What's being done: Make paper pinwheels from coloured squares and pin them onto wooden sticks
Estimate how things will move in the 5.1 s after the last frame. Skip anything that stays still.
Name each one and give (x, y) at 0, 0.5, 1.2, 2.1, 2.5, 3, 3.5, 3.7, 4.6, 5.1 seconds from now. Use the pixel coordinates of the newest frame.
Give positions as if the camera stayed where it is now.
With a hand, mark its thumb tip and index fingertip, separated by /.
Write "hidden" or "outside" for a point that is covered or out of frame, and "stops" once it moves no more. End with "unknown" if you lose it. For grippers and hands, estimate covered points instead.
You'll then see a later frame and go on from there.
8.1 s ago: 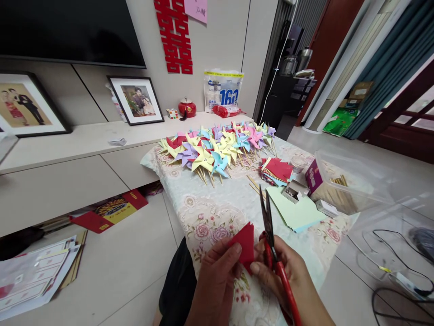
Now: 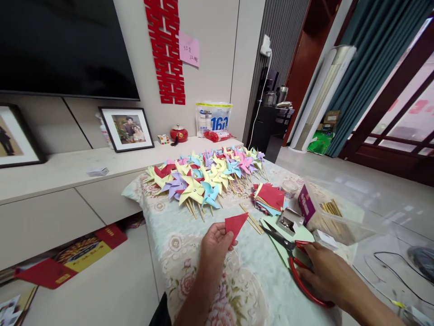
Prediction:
red pinwheel paper: (235, 225) (233, 227) (238, 228) (233, 236) (242, 240) (239, 238) (239, 239) (239, 239) (243, 237) (235, 233)
left hand: (236, 230)/(230, 228) (233, 229)/(226, 218) (238, 231)/(236, 227) (221, 223)/(230, 225) (239, 236)/(237, 234) (235, 235)/(232, 240) (234, 234)/(231, 241) (235, 234)/(232, 240) (245, 245)/(240, 234) (235, 230)/(238, 229)
right hand: (302, 266)/(304, 263) (238, 226)/(235, 209) (237, 230)/(236, 212) (239, 230)/(239, 210) (241, 225)/(240, 211) (244, 218)/(237, 217) (242, 222)/(236, 218) (240, 233)/(235, 216) (243, 232)/(238, 211) (239, 231)/(236, 217)

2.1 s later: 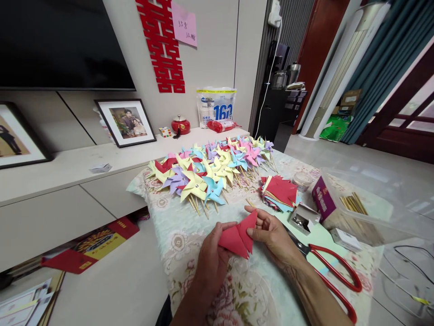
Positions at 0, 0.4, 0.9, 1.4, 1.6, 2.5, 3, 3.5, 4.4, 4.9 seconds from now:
red pinwheel paper: (239, 237) (249, 242) (246, 241) (246, 241) (246, 242) (250, 238) (242, 235) (245, 237) (245, 230) (242, 230)
left hand: (225, 223)/(236, 224) (246, 239)/(244, 235) (241, 237)/(238, 242) (240, 237)/(237, 243) (241, 237)/(238, 242) (253, 248)/(247, 235) (241, 232)/(245, 229) (250, 236)/(249, 226) (250, 226)/(249, 219) (248, 227)/(246, 220)
right hand: (246, 231)/(245, 208) (248, 226)/(247, 209) (252, 218)/(243, 216) (249, 223)/(242, 217) (247, 236)/(241, 215) (250, 233)/(245, 208) (246, 234)/(242, 216) (247, 234)/(244, 212) (251, 227)/(248, 207) (249, 226)/(245, 210)

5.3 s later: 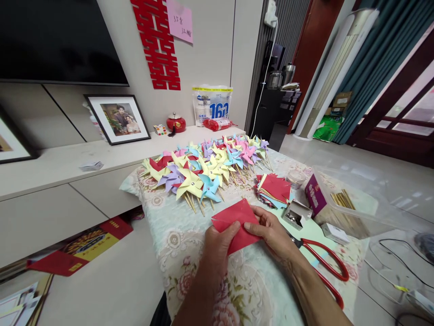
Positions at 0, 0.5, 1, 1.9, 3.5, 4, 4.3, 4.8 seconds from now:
red pinwheel paper: (237, 225) (237, 220) (243, 224) (224, 217) (231, 217) (232, 216) (232, 217) (235, 225)
left hand: (242, 222)/(240, 218) (237, 216)/(236, 210) (243, 225)/(244, 217) (230, 213)/(226, 208) (233, 219)/(235, 223) (237, 222)/(238, 221) (238, 222)/(238, 223) (235, 228)/(235, 228)
right hand: (244, 224)/(240, 207) (245, 222)/(245, 202) (251, 214)/(256, 194) (245, 229)/(239, 228) (242, 225)/(241, 234) (244, 226)/(243, 235) (243, 227)/(242, 236) (254, 211)/(260, 190)

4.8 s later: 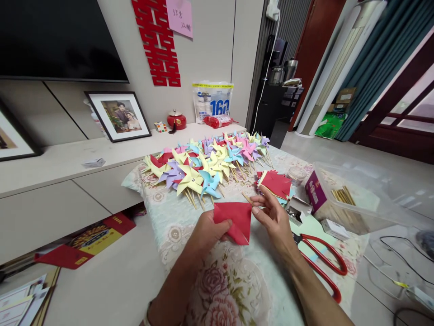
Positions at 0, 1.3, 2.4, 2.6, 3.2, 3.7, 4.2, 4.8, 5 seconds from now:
red pinwheel paper: (235, 220) (243, 221) (230, 212) (229, 212) (233, 214) (234, 215) (235, 216) (239, 223) (240, 227)
left hand: (234, 223)/(234, 223) (249, 217)/(250, 216) (233, 211)/(233, 216) (233, 212)/(233, 216) (238, 216)/(237, 216) (241, 218)/(240, 213) (243, 219)/(241, 218) (239, 225)/(238, 226) (239, 228)/(237, 232)
right hand: (253, 207)/(260, 186) (247, 221)/(249, 193) (245, 231)/(236, 230) (237, 230)/(236, 233) (243, 220)/(241, 229) (243, 222)/(245, 230) (243, 223)/(245, 231) (249, 214)/(247, 196) (245, 227)/(242, 198)

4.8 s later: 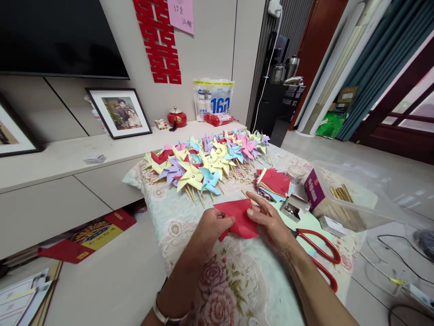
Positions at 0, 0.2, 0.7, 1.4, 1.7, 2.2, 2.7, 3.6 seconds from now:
red pinwheel paper: (238, 218) (239, 222) (242, 223) (249, 209) (248, 209) (240, 206) (227, 204) (235, 209)
left hand: (238, 220)/(236, 222) (237, 223)/(235, 227) (237, 226)/(239, 225) (252, 210)/(250, 209) (252, 210)/(249, 211) (240, 208)/(238, 210) (229, 205)/(223, 212) (238, 211)/(236, 214)
right hand: (248, 209)/(246, 193) (243, 222)/(241, 194) (243, 227)/(240, 195) (251, 208)/(258, 184) (249, 208)/(255, 185) (250, 205)/(254, 188) (247, 220)/(235, 221) (243, 215)/(244, 223)

